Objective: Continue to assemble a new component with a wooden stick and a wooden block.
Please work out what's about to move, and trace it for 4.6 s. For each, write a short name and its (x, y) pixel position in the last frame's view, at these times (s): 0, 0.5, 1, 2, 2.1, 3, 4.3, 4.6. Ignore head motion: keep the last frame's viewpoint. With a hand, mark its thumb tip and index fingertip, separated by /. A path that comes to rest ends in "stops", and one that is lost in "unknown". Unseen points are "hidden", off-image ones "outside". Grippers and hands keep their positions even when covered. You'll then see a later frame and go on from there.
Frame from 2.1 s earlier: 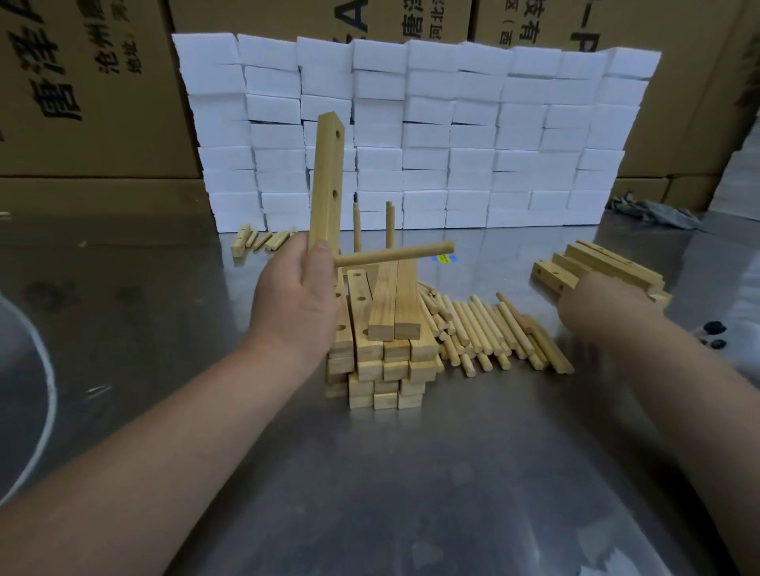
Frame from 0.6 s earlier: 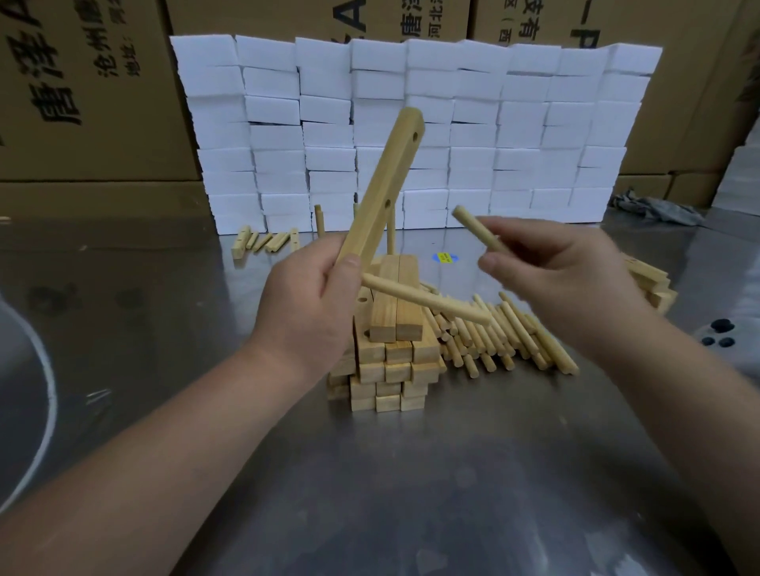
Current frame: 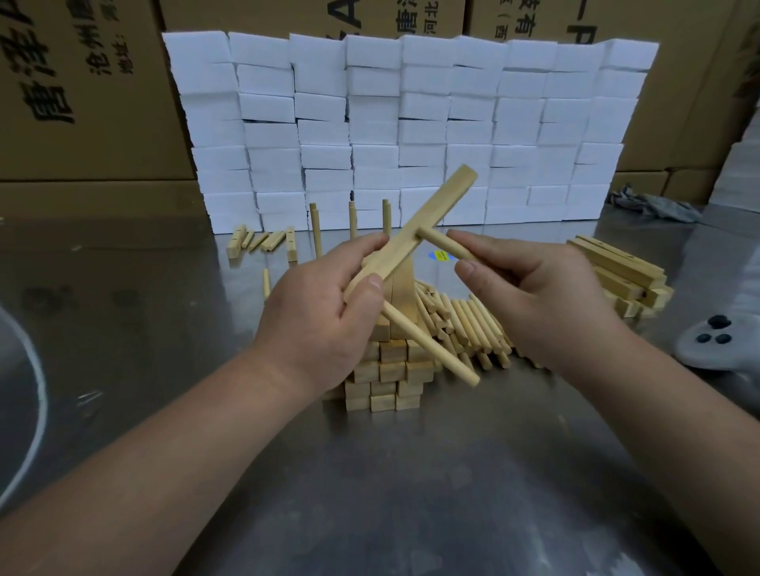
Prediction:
wooden block with holes: (411, 234) (405, 221) (398, 219) (408, 222) (408, 221) (283, 248) (286, 268) (293, 242)
round wooden stick: (430, 344) (421, 328) (428, 337) (433, 346) (432, 346) (337, 256) (328, 282) (335, 269)
round wooden stick: (457, 249) (451, 251) (444, 252) (446, 254) (446, 253) (325, 222) (311, 233) (328, 215)
left hand: (376, 265)/(396, 221) (366, 262)/(397, 235) (381, 246)/(406, 190) (395, 249)/(407, 193) (395, 249)/(407, 193) (284, 258)/(304, 260) (283, 287)/(312, 291) (289, 270)/(327, 278)
right hand: (453, 263)/(443, 232) (455, 263)/(448, 257) (454, 266)/(442, 244) (446, 251)/(427, 256) (449, 250)/(428, 258) (509, 250)/(482, 255) (472, 300)/(458, 315) (584, 239)/(575, 252)

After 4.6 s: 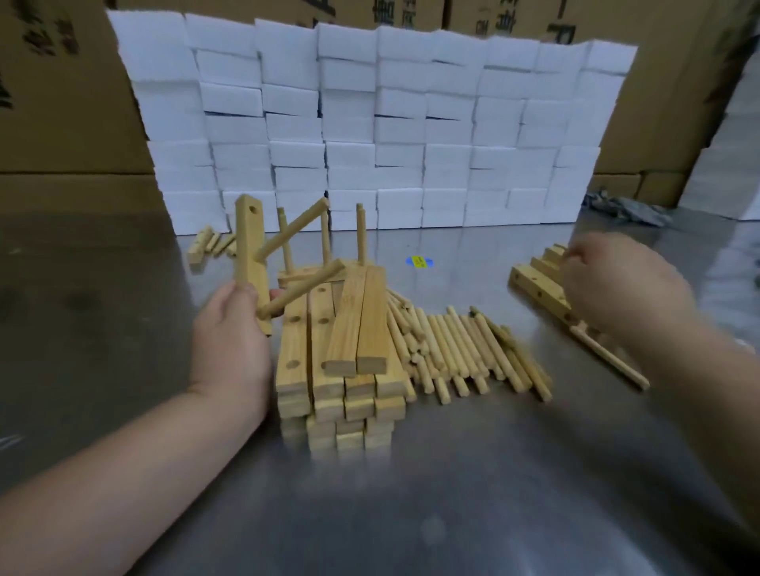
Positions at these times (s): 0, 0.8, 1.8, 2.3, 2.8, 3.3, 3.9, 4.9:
wooden block with holes: (252, 259) (269, 236) (302, 223) (338, 204) (324, 222) (314, 239) (313, 245) (318, 233)
round wooden stick: (300, 289) (317, 277) (336, 296) (353, 292) (362, 315) (373, 331) (363, 344) (374, 337)
round wooden stick: (292, 229) (318, 222) (355, 237) (395, 231) (387, 251) (390, 251) (391, 259) (398, 251)
round wooden stick: (609, 357) hidden (382, 208) (401, 173) (381, 185) (360, 188) (368, 190) (365, 174)
left hand: (249, 289)/(290, 299) (256, 260)/(291, 264) (276, 240)/(298, 222) (311, 220)/(344, 179) (317, 231)/(364, 172) (319, 218)/(361, 164) (337, 185)/(367, 155) (338, 185)/(366, 150)
right hand: (565, 256)/(555, 268) (540, 302)/(535, 281) (393, 195)/(377, 201) (413, 174)/(398, 168) (395, 176)/(381, 168) (375, 182)/(367, 181) (371, 186)/(361, 182) (379, 153)/(382, 190)

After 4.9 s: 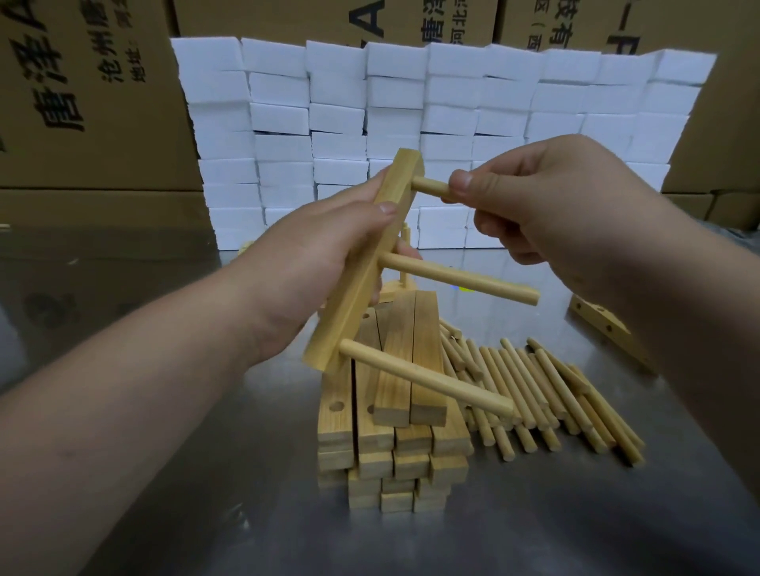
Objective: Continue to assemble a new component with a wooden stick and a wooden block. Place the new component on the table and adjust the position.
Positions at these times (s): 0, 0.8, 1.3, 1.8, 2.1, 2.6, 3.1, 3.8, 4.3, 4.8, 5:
wooden block with holes: (368, 255) (373, 214) (387, 231) (400, 240) (383, 240) (369, 304) (367, 301) (376, 286) stops
round wooden stick: (427, 378) (296, 125) (310, 136) (331, 167) (328, 181) (332, 268) (333, 264) (343, 251) (339, 259) stops
round wooden stick: (460, 278) (385, 119) (396, 139) (404, 167) (386, 181) (377, 267) (375, 264) (380, 250) (379, 258) stops
round wooden stick: (442, 189) (457, 128) (468, 143) (470, 167) (434, 184) (410, 261) (409, 260) (409, 249) stops
left hand: (394, 202)/(426, 163) (305, 207)/(314, 217) (288, 185)/(323, 222) (344, 233)/(339, 212) (328, 234)/(323, 223) (331, 305)/(334, 303) (326, 297)/(318, 292) (333, 278)/(321, 291) (315, 276)/(307, 284) (305, 311)/(292, 314) (305, 311)/(290, 314)
right hand: (442, 167)/(442, 209) (496, 183)/(482, 156) (444, 222)/(446, 218) (456, 230)/(460, 206) (463, 231)/(469, 212) (450, 227)/(449, 222) (446, 229)/(440, 230) (447, 230)/(442, 237) (467, 237)/(461, 238) (579, 282)/(576, 296) (579, 313)/(584, 326)

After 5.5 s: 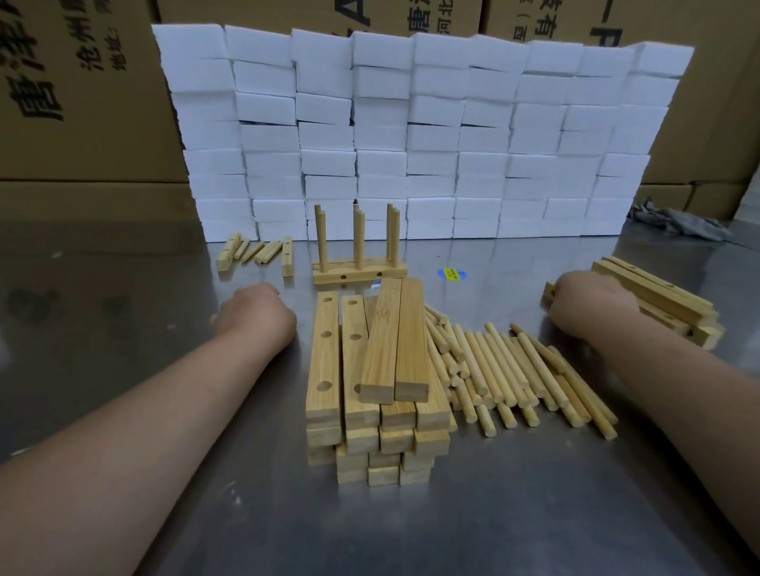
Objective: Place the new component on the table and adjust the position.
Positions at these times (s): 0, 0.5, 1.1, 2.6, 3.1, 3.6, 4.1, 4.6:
wooden block with holes: (568, 306) (557, 276) (498, 247) (481, 249) (473, 247) (477, 245) (475, 249) (469, 256)
round wooden stick: (277, 287) (295, 282) (395, 190) (407, 200) (368, 168) (386, 182) (404, 195) (400, 199)
left hand: (277, 311)/(273, 310) (271, 281)/(279, 306) (361, 178)/(373, 203) (391, 186)/(386, 212) (373, 168)/(369, 164) (393, 186)/(394, 175) (392, 186)/(395, 188) (391, 187)/(387, 206)
right hand: (560, 315)/(569, 313) (549, 269)/(547, 273) (476, 212)/(464, 232) (441, 182)/(425, 172) (438, 190)/(424, 184) (442, 188)/(422, 188) (438, 190)/(419, 186) (428, 191)/(406, 201)

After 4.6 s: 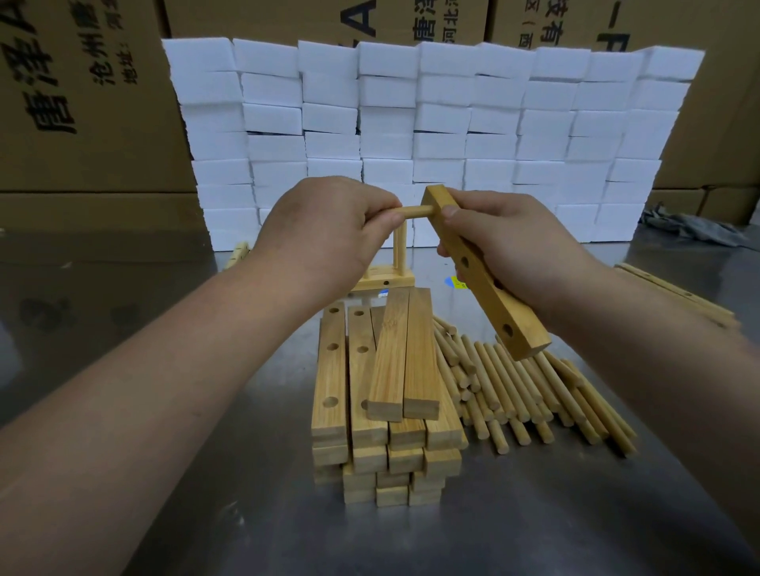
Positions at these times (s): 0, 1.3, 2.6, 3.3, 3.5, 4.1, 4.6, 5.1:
wooden block with holes: (480, 266) (425, 188) (372, 202) (380, 201) (386, 201) (381, 191) (382, 201) (393, 200)
round wooden stick: (410, 213) (539, 69) (443, 150) (470, 145) (478, 156) (464, 129) (464, 139) (473, 169)
round wooden stick: hidden hidden (447, 182) (432, 201) (434, 204) (453, 178) (424, 194) (418, 212)
left hand: (398, 197)/(395, 216) (417, 168)/(440, 219) (365, 189)/(386, 204) (369, 189)/(391, 209) (372, 187)/(398, 211) (376, 177)/(396, 194) (380, 187)/(400, 200) (392, 190)/(405, 211)
right hand: (436, 200)/(414, 211) (474, 165)/(451, 177) (487, 161)/(461, 193) (426, 191)/(430, 211) (422, 195)/(425, 208) (445, 179)/(448, 167) (418, 189)/(414, 220) (414, 208)/(416, 213)

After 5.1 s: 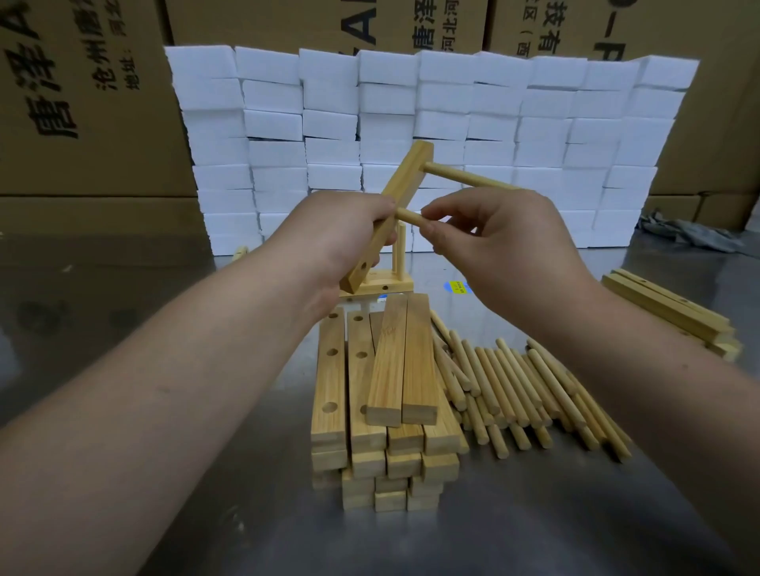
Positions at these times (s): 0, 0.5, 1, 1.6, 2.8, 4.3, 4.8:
wooden block with holes: (391, 208) (401, 202) (382, 207) (362, 222) (355, 216) (356, 206) (359, 199)
round wooden stick: (469, 178) (474, 183) (462, 154) (414, 157) (411, 167) (419, 156) (426, 149)
round wooden stick: (416, 220) (418, 223) (440, 210) (421, 189) (403, 208) (417, 201) (423, 198)
round wooden stick: hidden hidden hidden hidden (412, 215) (401, 247) (396, 248)
left hand: (390, 198)/(403, 218) (395, 212)/(412, 235) (378, 199)/(398, 213) (357, 211)/(380, 216) (356, 215)/(368, 214) (349, 205)/(369, 208) (353, 205)/(375, 207)
right hand: (412, 215)/(414, 221) (415, 221)/(407, 230) (461, 151)/(437, 195) (432, 356)/(472, 371) (432, 187)/(427, 214) (396, 243)/(388, 251) (400, 224)/(399, 260)

